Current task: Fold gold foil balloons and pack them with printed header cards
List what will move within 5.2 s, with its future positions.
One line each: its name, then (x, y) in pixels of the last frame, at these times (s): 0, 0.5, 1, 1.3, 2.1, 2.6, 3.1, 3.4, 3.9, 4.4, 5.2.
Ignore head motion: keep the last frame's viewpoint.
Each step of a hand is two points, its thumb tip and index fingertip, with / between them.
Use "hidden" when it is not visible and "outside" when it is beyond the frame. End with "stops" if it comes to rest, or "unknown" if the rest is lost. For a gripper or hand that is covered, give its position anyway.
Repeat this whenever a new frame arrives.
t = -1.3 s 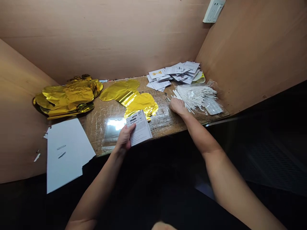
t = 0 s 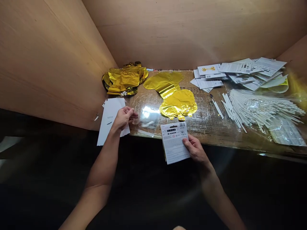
white printed header card: (176, 142) (169, 140) (176, 138) (179, 134) (175, 151) (176, 141) (174, 142) (174, 142) (174, 137) (191, 134) (196, 135)
gold foil balloon: hidden hidden (167, 149) (169, 140) hidden hidden hidden hidden hidden hidden hidden
clear plastic bag: (140, 119) (158, 125) (160, 125) (162, 124) (166, 127) (175, 126) (174, 129) (174, 135) (174, 134) (192, 133) (196, 133)
left hand: (138, 109)/(134, 113) (161, 119)/(161, 118) (162, 117)/(167, 116) (166, 130)/(170, 117) (167, 117)/(166, 122) (172, 130)/(170, 126) (169, 129)/(165, 127) (169, 129)/(164, 130) (175, 125)/(174, 123) (195, 142)/(194, 142) (191, 149)/(198, 139)
right hand: (182, 138)/(176, 136) (175, 136)/(170, 136) (183, 133)/(178, 133) (185, 129)/(181, 130) (181, 148)/(174, 143) (180, 140)/(180, 138) (178, 143)/(181, 137) (177, 144)/(182, 136) (181, 142)/(184, 135) (196, 143)/(194, 143) (197, 147)/(192, 149)

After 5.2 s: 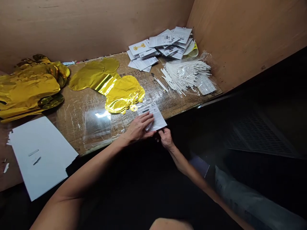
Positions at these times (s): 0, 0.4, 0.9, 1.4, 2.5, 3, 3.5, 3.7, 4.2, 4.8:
white printed header card: (153, 118) (153, 118) (150, 102) (150, 100) (151, 92) hidden hidden hidden hidden hidden
clear plastic bag: (153, 116) (153, 117) (150, 101) (150, 100) (151, 92) hidden hidden hidden hidden hidden
gold foil balloon: (109, 84) (109, 84) (109, 84) (109, 84) (109, 84) (114, 89) (91, 78) (91, 77) (96, 67) (134, 104)
left hand: (154, 132)/(156, 120) (156, 132)/(159, 123) (149, 110)/(151, 112) (149, 110)/(151, 110) (139, 122)/(144, 118) (119, 98)/(114, 103) (74, 67)/(70, 71) (72, 66)/(73, 68) (83, 65)/(85, 71) (134, 122)/(137, 117)
right hand: (157, 128)/(156, 131) (157, 128)/(158, 131) (155, 118)/(150, 118) (152, 116)/(151, 117) (160, 91)/(162, 92) (169, 103)/(171, 107) unknown

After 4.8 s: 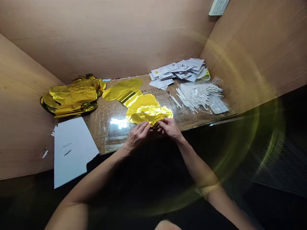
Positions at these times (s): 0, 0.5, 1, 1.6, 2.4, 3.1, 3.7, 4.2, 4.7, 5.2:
gold foil balloon: (152, 115) (162, 118) (165, 119) (164, 121) (163, 126) (155, 137) (150, 142) (149, 148) (139, 144) (115, 147)
white printed header card: (71, 150) (71, 150) (71, 150) (71, 150) (71, 150) (71, 150) (71, 150) (71, 150) (75, 148) (76, 131)
left hand: (149, 131)/(152, 126) (155, 140)/(160, 132) (159, 132)/(157, 123) (159, 141)/(166, 135) (160, 139)/(166, 134) (159, 140)/(161, 142) (152, 143)/(146, 133) (144, 150)/(148, 153) (73, 151)/(57, 156) (75, 142)/(73, 144)
right hand: (157, 121)/(160, 125) (169, 129)/(171, 137) (177, 127)/(176, 133) (172, 139)/(171, 132) (169, 132)/(170, 127) (160, 135)/(165, 139) (153, 137)/(151, 132) (152, 142)/(151, 142) (143, 141)/(148, 143) (119, 141)/(125, 142)

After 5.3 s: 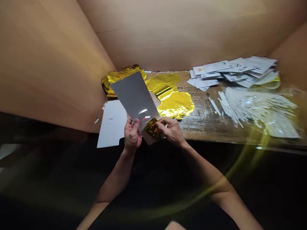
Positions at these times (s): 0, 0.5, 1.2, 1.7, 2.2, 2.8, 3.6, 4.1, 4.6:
white printed header card: (138, 107) (187, 152) (180, 123) (174, 121) (178, 125) (181, 134) (172, 142) (175, 141) (175, 137)
white plastic straw: hidden (217, 106) (216, 102) (194, 120) hidden hidden hidden hidden hidden
clear plastic bag: hidden hidden hidden hidden hidden (146, 121) (160, 123) (163, 125) (174, 128)
left hand: (136, 119)/(136, 118) (179, 136)/(176, 137) (180, 118)/(176, 113) (170, 115)/(170, 111) (173, 119)/(172, 114) (142, 119)/(135, 120) (164, 119)/(163, 115) (163, 118)/(168, 122) (171, 127)/(168, 125)
right hand: (157, 124)/(159, 128) (181, 137)/(188, 142) (217, 107)/(216, 107) (191, 120)/(194, 125) (185, 120)/(190, 126) (189, 130)/(183, 130) (177, 134)/(172, 138) (178, 133)/(176, 139) (182, 134)/(182, 139)

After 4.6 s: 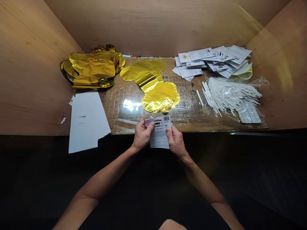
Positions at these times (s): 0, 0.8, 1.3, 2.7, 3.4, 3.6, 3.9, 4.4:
white printed header card: (160, 132) (175, 123) (181, 125) (185, 114) (183, 110) (183, 118) (182, 119) (213, 64)
clear plastic bag: (159, 123) (175, 122) (181, 123) (185, 113) (184, 109) (183, 119) (182, 118) (213, 64)
left hand: (156, 123)/(152, 120) (179, 132)/(178, 129) (178, 136)/(179, 120) (178, 122)/(181, 121) (177, 120)/(179, 120) (173, 127)/(176, 128) (176, 131)/(175, 129) (159, 104)/(157, 100)
right hand: (168, 128)/(167, 134) (179, 135)/(179, 134) (182, 137)/(180, 140) (206, 141)/(204, 145) (192, 143)/(191, 142) (198, 149)/(201, 143) (186, 131)/(187, 132) (220, 72)/(219, 75)

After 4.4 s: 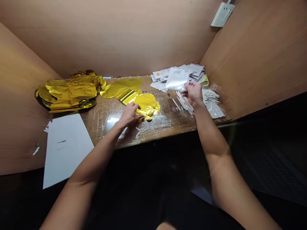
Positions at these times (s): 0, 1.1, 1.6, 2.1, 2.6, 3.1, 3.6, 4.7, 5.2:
gold foil balloon: (134, 99) (162, 116) (171, 109) (168, 110) (166, 119) (165, 122) (154, 135) (131, 157) (124, 151)
white printed header card: (65, 147) (65, 147) (65, 147) (65, 147) (65, 147) (65, 147) (65, 147) (65, 147) (73, 145)
left hand: (143, 116)/(141, 113) (143, 133)/(149, 120) (160, 109)/(156, 112) (162, 123)/(165, 114) (162, 123)/(161, 119) (158, 126)/(157, 129) (155, 137)/(155, 137) (136, 151)/(140, 150) (75, 142)/(65, 142)
right hand: (184, 84)/(184, 86) (182, 125)/(184, 119) (192, 121)/(191, 119) (168, 123)/(166, 124) (168, 118)/(169, 120) (167, 127)/(169, 128) (158, 135)/(160, 135) (138, 149)/(140, 150) (134, 144)/(141, 147)

